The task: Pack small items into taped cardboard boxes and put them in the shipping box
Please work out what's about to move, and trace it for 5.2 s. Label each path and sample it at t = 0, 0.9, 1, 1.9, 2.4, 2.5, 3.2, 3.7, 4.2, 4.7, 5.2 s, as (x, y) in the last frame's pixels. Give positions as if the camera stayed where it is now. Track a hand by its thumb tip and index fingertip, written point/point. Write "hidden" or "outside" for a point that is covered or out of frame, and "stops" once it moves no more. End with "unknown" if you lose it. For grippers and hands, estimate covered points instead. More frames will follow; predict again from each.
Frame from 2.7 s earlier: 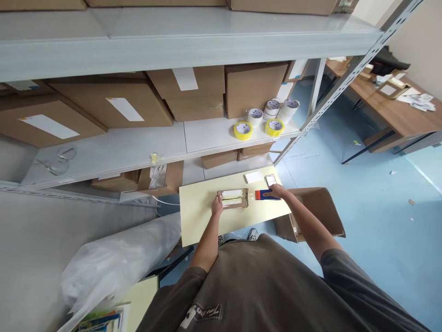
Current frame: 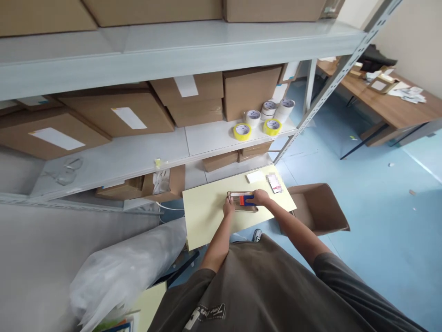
small cardboard box: (242, 203) (224, 201) (221, 201) (223, 198) (225, 199) (226, 198) (228, 194) stops
orange and blue tape dispenser: (247, 200) (237, 198) (232, 198) (249, 196) (261, 195) stops
right hand: (248, 201)/(255, 198) (235, 200)/(244, 198) (227, 202)/(236, 197) (242, 196)/(245, 193) (255, 199)/(256, 197) (249, 196)/(249, 195) (245, 192)/(238, 192) (239, 198)/(238, 197) (261, 180)/(262, 174) (257, 182)/(257, 176) (257, 184)/(255, 178)

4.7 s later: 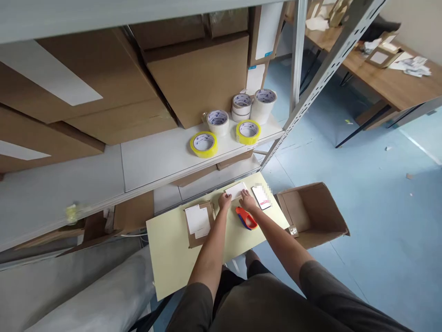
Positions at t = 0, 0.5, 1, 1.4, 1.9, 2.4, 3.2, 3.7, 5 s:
single white label: hidden hidden hidden hidden hidden hidden (223, 204) (199, 206) (160, 234)
left hand: (231, 195)/(230, 195) (230, 193)/(228, 196) (230, 197)/(230, 196) (228, 201)/(225, 204) (228, 205)/(224, 202) (236, 203)/(235, 191) (214, 202)/(214, 202) (191, 209)/(193, 208) (160, 252)/(170, 240)
right hand: (241, 200)/(241, 191) (241, 202)/(239, 193) (248, 197)/(247, 190) (246, 197)/(245, 192) (246, 197)/(244, 191) (246, 199)/(248, 199) (239, 210)/(241, 213) (244, 202)/(244, 203) (178, 254)/(183, 251)

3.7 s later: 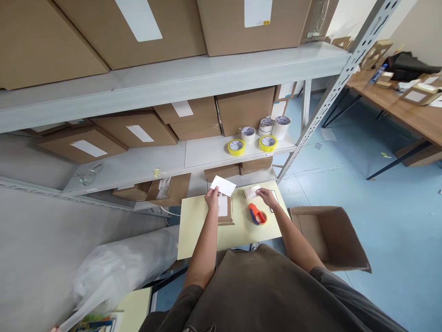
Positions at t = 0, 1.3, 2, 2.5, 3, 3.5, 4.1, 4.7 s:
single white label: (223, 186) (199, 192) (208, 191) (221, 188) (223, 187) (223, 186) (226, 194) (236, 194)
left hand: (218, 185)/(219, 187) (198, 201)/(203, 199) (208, 199)/(212, 198) (223, 197)/(223, 193) (225, 195)/(223, 192) (226, 195)/(224, 191) (229, 196)/(222, 189) (231, 194)/(235, 197)
right hand: (256, 191)/(255, 194) (208, 205)/(209, 207) (216, 203)/(218, 207) (230, 198)/(230, 203) (235, 197)/(236, 201) (236, 197)/(238, 201) (235, 197)/(236, 200) (241, 198)/(242, 200)

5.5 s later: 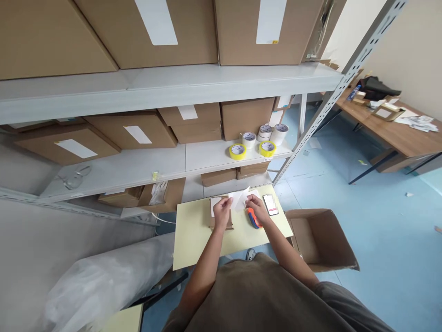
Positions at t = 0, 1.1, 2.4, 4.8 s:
small cardboard box: (220, 213) (220, 213) (220, 213) (233, 197)
single white label: (238, 199) (117, 229) (223, 210) hidden
left hand: (230, 198)/(230, 199) (118, 238)/(127, 236) (222, 220)/(221, 225) (229, 207)/(226, 197)
right hand: (245, 201)/(248, 203) (150, 200)/(156, 199) (228, 219)/(231, 215) (240, 212)/(243, 202)

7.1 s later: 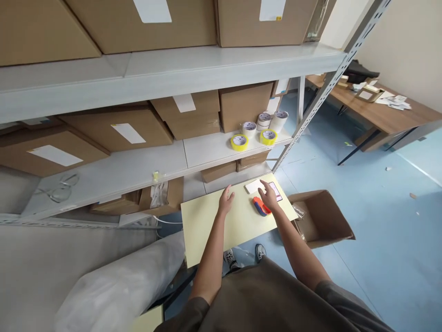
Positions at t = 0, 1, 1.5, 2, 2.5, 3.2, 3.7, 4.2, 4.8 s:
orange and blue tape dispenser: (261, 207) (263, 202) (260, 196) (239, 189) (219, 191) (230, 178) (219, 149) (212, 151) (217, 152)
left hand: (235, 191)/(232, 185) (253, 213)/(250, 208) (249, 194)/(248, 190) (230, 199)/(230, 193) (201, 192)/(210, 194) (204, 174)/(209, 173) (195, 181)/(173, 170) (197, 186)/(187, 177) (199, 208)/(195, 199)
right hand: (260, 188)/(259, 180) (264, 209)/(263, 204) (262, 204)/(261, 193) (241, 197)/(242, 192) (221, 198)/(223, 192) (232, 184)/(229, 174) (221, 154)/(219, 149) (216, 155)/(212, 148) (223, 190)/(218, 183)

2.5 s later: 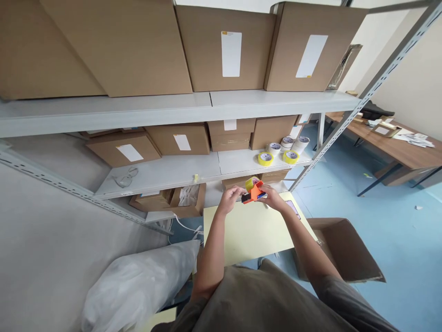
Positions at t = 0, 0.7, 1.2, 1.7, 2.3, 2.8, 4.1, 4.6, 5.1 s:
orange and blue tape dispenser: (253, 192) (260, 184) (249, 161) (242, 163) (246, 163) stops
pink booklet: hidden hidden hidden outside outside outside outside outside (163, 294)
left hand: (242, 188)/(246, 193) (245, 175)/(246, 176) (235, 180)/(220, 170) (234, 186)/(226, 178) (231, 206)/(227, 199) (194, 268)/(183, 258) outside outside (165, 312)/(151, 297)
right hand: (254, 198)/(256, 194) (263, 187)/(260, 180) (251, 165)/(250, 161) (245, 166)/(242, 160) (251, 194)/(246, 189) (211, 237)/(203, 230) outside outside (182, 287)/(176, 271)

